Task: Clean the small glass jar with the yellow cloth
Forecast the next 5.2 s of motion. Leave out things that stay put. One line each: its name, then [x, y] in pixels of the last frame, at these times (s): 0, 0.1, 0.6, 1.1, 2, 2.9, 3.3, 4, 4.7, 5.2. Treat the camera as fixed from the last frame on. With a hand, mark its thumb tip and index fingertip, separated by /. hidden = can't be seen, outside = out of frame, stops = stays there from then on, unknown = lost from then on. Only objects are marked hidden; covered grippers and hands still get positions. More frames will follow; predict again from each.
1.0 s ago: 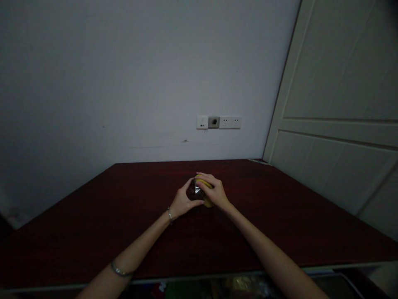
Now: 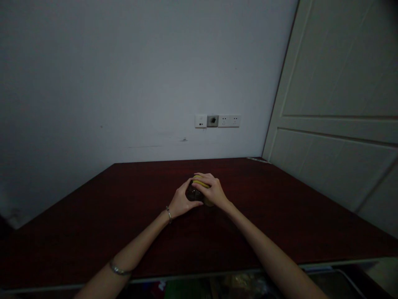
yellow cloth: [203, 185] [209, 194] [208, 192] [206, 190] [204, 187] [207, 195] [210, 195] [204, 187] [205, 191] [206, 191]
left hand: [202, 204]/[195, 178] [203, 205]/[195, 178] [202, 201]/[195, 178] [200, 195]/[193, 177] [199, 192]/[196, 180] [203, 200]/[197, 181] [204, 203]/[199, 181] [193, 184]/[196, 187] [199, 195]/[196, 181] [200, 199]/[194, 178]
right hand: [195, 184]/[192, 179] [197, 181]/[194, 177] [198, 180]/[195, 175] [199, 179]/[197, 173] [198, 184]/[194, 179] [196, 183]/[194, 180] [198, 180]/[195, 179] [195, 193]/[195, 170] [197, 182]/[197, 173] [202, 177]/[197, 173]

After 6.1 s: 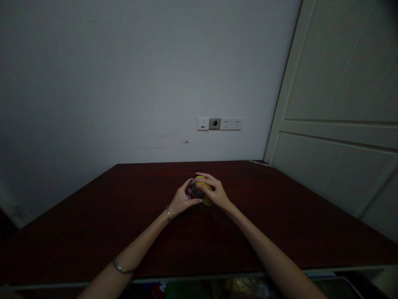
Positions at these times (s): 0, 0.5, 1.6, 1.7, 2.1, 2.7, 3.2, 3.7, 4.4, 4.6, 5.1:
left hand: [203, 201]/[196, 179] [205, 204]/[198, 180] [204, 202]/[199, 183] [204, 202]/[198, 182] [203, 201]/[198, 182] [204, 199]/[197, 181] [202, 199]/[197, 179] [203, 202]/[198, 180] [202, 202]/[197, 179] [200, 195]/[197, 180] [198, 189]/[198, 186]
right hand: [200, 185]/[196, 181] [201, 186]/[196, 182] [197, 188]/[193, 184] [198, 184]/[194, 181] [196, 189]/[192, 184] [200, 185]/[196, 181] [202, 182]/[198, 177] [206, 178]/[201, 174] [205, 177]/[201, 173] [203, 184]/[200, 171] [196, 199]/[199, 172]

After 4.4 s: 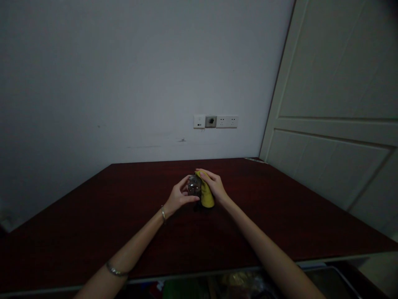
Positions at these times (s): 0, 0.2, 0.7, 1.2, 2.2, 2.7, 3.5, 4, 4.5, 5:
left hand: [198, 199]/[194, 176] [196, 193]/[193, 178] [194, 187]/[195, 184] [198, 199]/[194, 177] [198, 197]/[192, 176] [197, 196]/[192, 177] [198, 197]/[191, 177] [199, 199]/[192, 176] stops
right hand: [201, 174]/[197, 170] [199, 181]/[196, 169] [192, 196]/[195, 169] [194, 187]/[197, 170] [198, 178]/[193, 174] [197, 181]/[193, 175] [198, 179]/[193, 174] [199, 176]/[194, 172] [197, 179]/[193, 175] [196, 182]/[191, 177]

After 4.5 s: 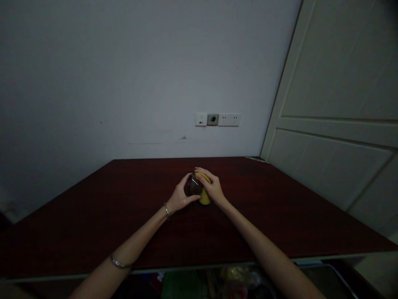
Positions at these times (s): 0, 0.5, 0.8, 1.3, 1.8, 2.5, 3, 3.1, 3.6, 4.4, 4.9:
yellow cloth: [205, 189] [203, 185] [198, 181] [201, 183] [202, 186] [203, 187] [201, 182] [199, 180] [197, 182] [205, 189] [203, 187]
left hand: [200, 197]/[193, 174] [200, 199]/[193, 174] [200, 198]/[192, 174] [199, 193]/[193, 175] [197, 189]/[193, 175] [197, 190]/[194, 176] [198, 192]/[194, 176] [198, 193]/[193, 176] [197, 192]/[191, 176] [200, 199]/[196, 177] [197, 189]/[193, 176]
right hand: [199, 177]/[194, 172] [197, 180]/[192, 174] [195, 185]/[189, 179] [197, 182]/[192, 176] [198, 179]/[195, 173] [198, 178]/[195, 171] [195, 183]/[191, 176] [194, 184]/[190, 177] [193, 189]/[187, 184] [195, 180]/[191, 176] [206, 171]/[197, 168]

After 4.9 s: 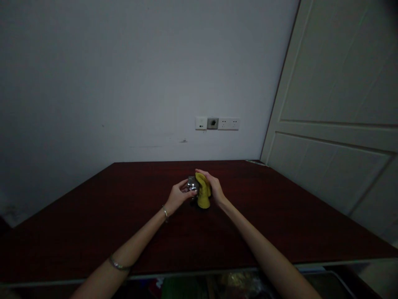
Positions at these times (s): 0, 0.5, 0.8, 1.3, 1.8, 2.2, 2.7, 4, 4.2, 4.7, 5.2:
left hand: [197, 192]/[193, 179] [194, 188]/[194, 182] [192, 193]/[196, 184] [196, 199]/[192, 179] [198, 199]/[192, 179] [198, 198]/[192, 179] [198, 198]/[192, 178] [198, 199]/[191, 176] stops
right hand: [206, 174]/[197, 171] [191, 198]/[194, 170] [192, 193]/[197, 170] [190, 190]/[195, 172] [198, 179]/[195, 173] stops

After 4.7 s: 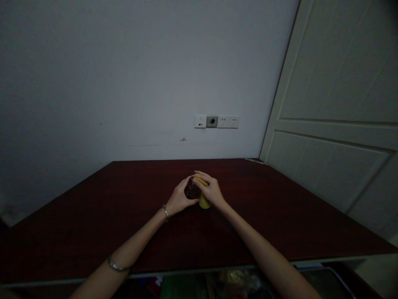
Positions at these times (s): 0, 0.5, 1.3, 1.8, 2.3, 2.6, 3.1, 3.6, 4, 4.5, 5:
small glass jar: [192, 190] [193, 188] [189, 184] [189, 185] [189, 188] [191, 189] [193, 190] [191, 184] [190, 182] [192, 178] [190, 182]
yellow cloth: [203, 193] [204, 193] [200, 189] [201, 189] [197, 184] [203, 192] [205, 196] [202, 192] [201, 189] [203, 185] [202, 189]
left hand: [198, 200]/[193, 176] [199, 200]/[193, 176] [197, 192]/[192, 177] [198, 194]/[193, 178] [198, 197]/[191, 178] [199, 198]/[192, 179] [200, 200]/[193, 180] [195, 186]/[193, 179] [193, 185]/[193, 181] [191, 184]/[192, 178] [196, 192]/[191, 176]
right hand: [196, 180]/[192, 175] [197, 180]/[193, 175] [195, 183]/[192, 178] [196, 184]/[192, 180] [194, 188]/[189, 184] [194, 183]/[190, 179] [196, 180]/[193, 177] [198, 181]/[194, 171] [192, 196]/[194, 170] [195, 182]/[198, 169] [194, 184]/[195, 175]

